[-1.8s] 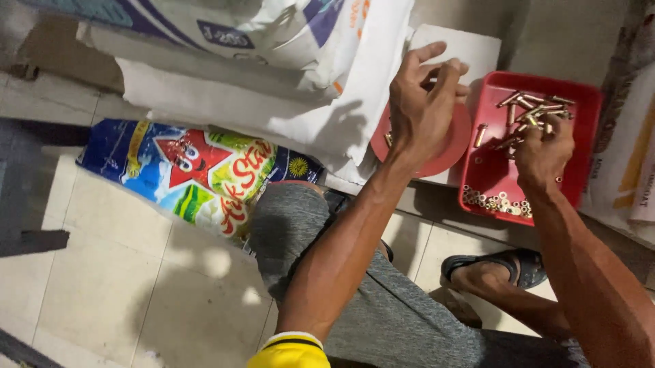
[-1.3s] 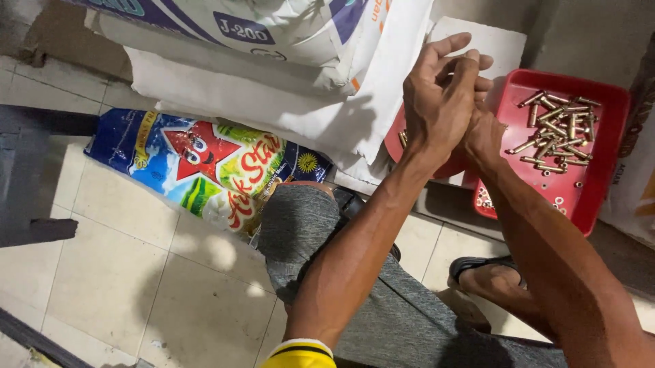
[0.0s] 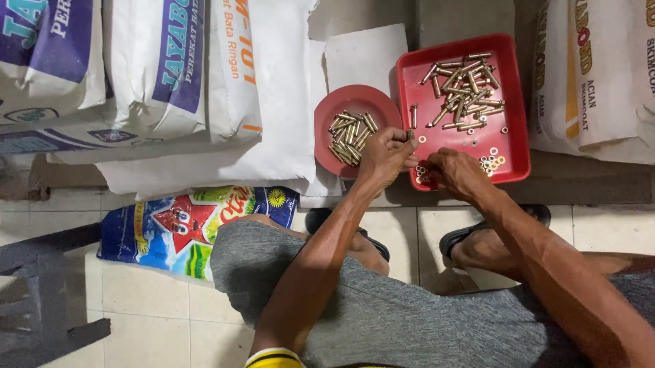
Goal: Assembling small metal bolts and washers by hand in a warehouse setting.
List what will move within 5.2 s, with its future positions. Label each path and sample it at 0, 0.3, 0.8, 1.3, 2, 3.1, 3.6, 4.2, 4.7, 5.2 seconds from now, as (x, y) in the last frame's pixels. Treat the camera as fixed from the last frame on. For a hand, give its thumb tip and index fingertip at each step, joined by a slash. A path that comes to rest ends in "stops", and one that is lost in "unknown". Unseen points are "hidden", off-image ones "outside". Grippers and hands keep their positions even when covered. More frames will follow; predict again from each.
brass anchor bolt: (410, 136) (411, 135) (429, 144) (431, 149) (419, 139) (433, 144) (427, 150) (436, 147) stops
left hand: (417, 141)/(413, 137) (419, 142)/(415, 137) (432, 152)/(430, 142) (435, 158)/(433, 146) (422, 149)/(422, 142) (431, 153)/(434, 143) (426, 157)/(430, 156) (434, 154)/(438, 151) (431, 153)/(432, 155) (428, 152)/(431, 151)
right hand: (431, 175)/(429, 170) (432, 179)/(432, 171) (437, 134)/(440, 129) (436, 138)/(437, 141) (458, 178)/(473, 169) (439, 144)/(446, 134) (438, 149)/(443, 145) (452, 143)/(458, 162) (444, 141)/(449, 150) (449, 128)/(456, 159)

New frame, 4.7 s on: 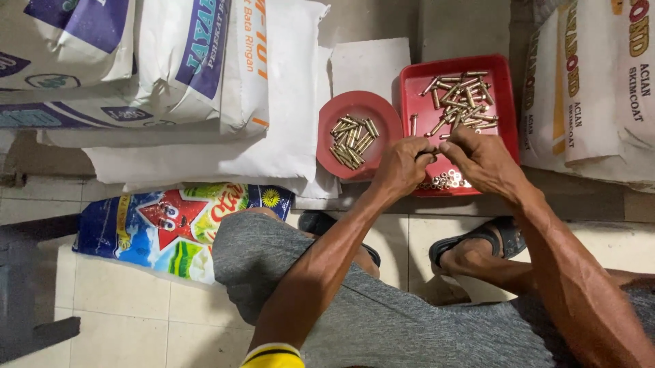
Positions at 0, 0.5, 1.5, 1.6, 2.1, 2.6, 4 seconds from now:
brass anchor bolt: (432, 151) (435, 148) (463, 117) hidden hidden hidden hidden
left hand: (430, 158)/(431, 159) (427, 156)/(430, 155) (339, 77)/(340, 68) (317, 72)/(323, 62) (305, 79)/(310, 68) (422, 147)/(427, 140) (435, 150)/(432, 141)
right hand: (444, 146)/(448, 154) (450, 133)/(455, 163) (459, 116)/(465, 105) (437, 114)/(437, 101) (358, 119)/(368, 129) (452, 145)/(447, 136) (454, 148)/(454, 141)

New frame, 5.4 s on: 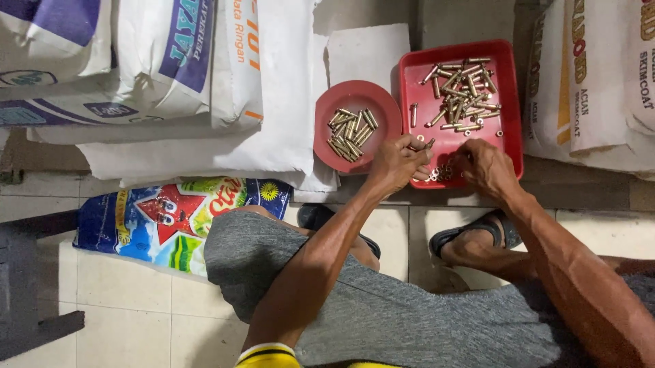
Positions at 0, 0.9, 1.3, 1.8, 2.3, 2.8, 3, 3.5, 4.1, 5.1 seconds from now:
brass anchor bolt: (428, 145) (426, 150) (421, 146) (430, 146) (434, 150) (435, 153) (439, 154) (445, 158) (451, 160) (440, 161)
left hand: (431, 153)/(426, 147) (427, 158)/(433, 144) (421, 155)/(426, 142) (430, 154)/(437, 141) (432, 158)/(439, 143) (431, 161)/(439, 151) (431, 148)/(439, 147) (441, 165)/(441, 158) (442, 168)/(445, 165) (434, 169)/(439, 171)
right hand: (457, 161)/(457, 156) (440, 144)/(444, 142) (444, 173)/(444, 166) (452, 144)/(454, 137) (443, 148)/(444, 139) (447, 153)/(445, 141) (448, 156)/(447, 142) (454, 159)/(452, 145) (457, 161)/(453, 148) (454, 156)/(456, 169)

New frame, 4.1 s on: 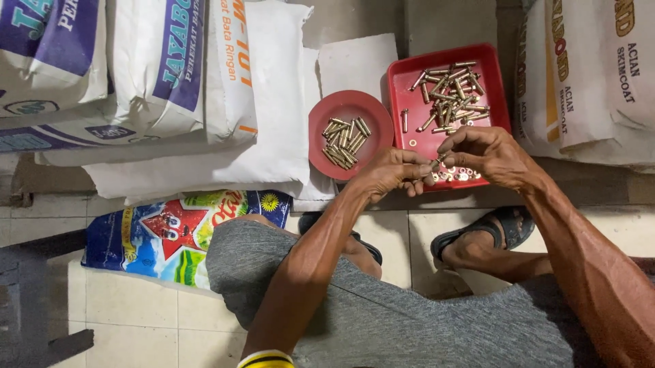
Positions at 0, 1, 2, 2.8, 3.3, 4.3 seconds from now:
brass anchor bolt: (438, 162) (429, 163) (416, 167) hidden hidden hidden
left hand: (430, 170)/(433, 166) (424, 171)/(429, 172) (406, 170)/(407, 153) (305, 91)/(310, 80) (323, 95)/(331, 87) (418, 153)/(415, 156)
right hand: (443, 162)/(438, 149) (441, 157)/(444, 170) (430, 164)/(424, 166) (360, 133)/(361, 105) (372, 124)/(375, 126) (433, 165)/(427, 129)

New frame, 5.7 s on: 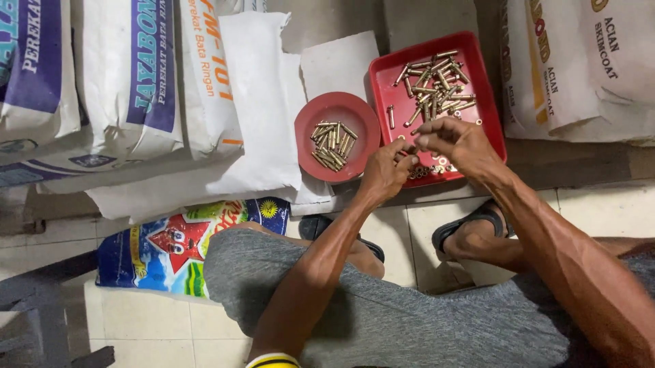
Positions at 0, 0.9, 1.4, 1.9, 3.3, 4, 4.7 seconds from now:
left hand: (414, 158)/(415, 151) (403, 160)/(405, 155) (409, 160)/(412, 156) (402, 152)/(405, 148) (316, 95)/(322, 86) (277, 107)/(279, 96) (404, 160)/(408, 150)
right hand: (420, 143)/(418, 130) (415, 143)/(412, 131) (417, 147)/(417, 140) (421, 117)/(421, 151) (337, 121)/(338, 108) (357, 137)/(367, 135) (420, 157)/(418, 148)

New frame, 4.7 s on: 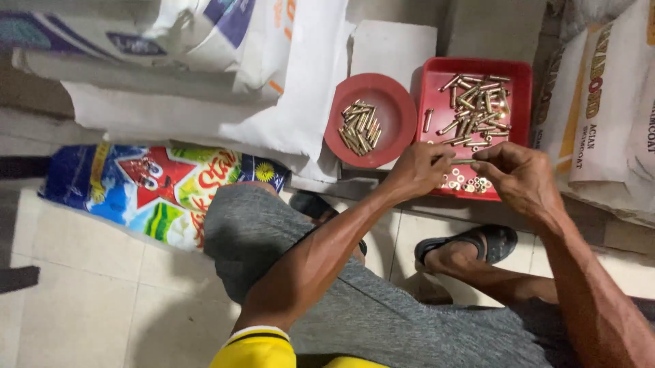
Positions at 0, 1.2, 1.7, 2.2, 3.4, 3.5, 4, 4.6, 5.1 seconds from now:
brass anchor bolt: (463, 162) (435, 158) (435, 160) (450, 160) (447, 150) (452, 147) (462, 157) (456, 150) (435, 148)
left hand: (454, 162)/(460, 155) (429, 166)/(430, 157) (431, 167)/(429, 162) (444, 166)/(442, 165) (439, 160)/(444, 156) (444, 158)/(449, 154) (450, 164)/(457, 160) (441, 160)/(446, 160) (433, 155)/(436, 150)
right hand: (472, 165)/(472, 156) (458, 178)/(459, 169) (458, 180)/(460, 168) (461, 153)/(464, 149) (464, 153)/(465, 143) (466, 146)/(468, 135) (475, 155)/(474, 142) (476, 138)/(470, 152) (445, 154)/(443, 157)

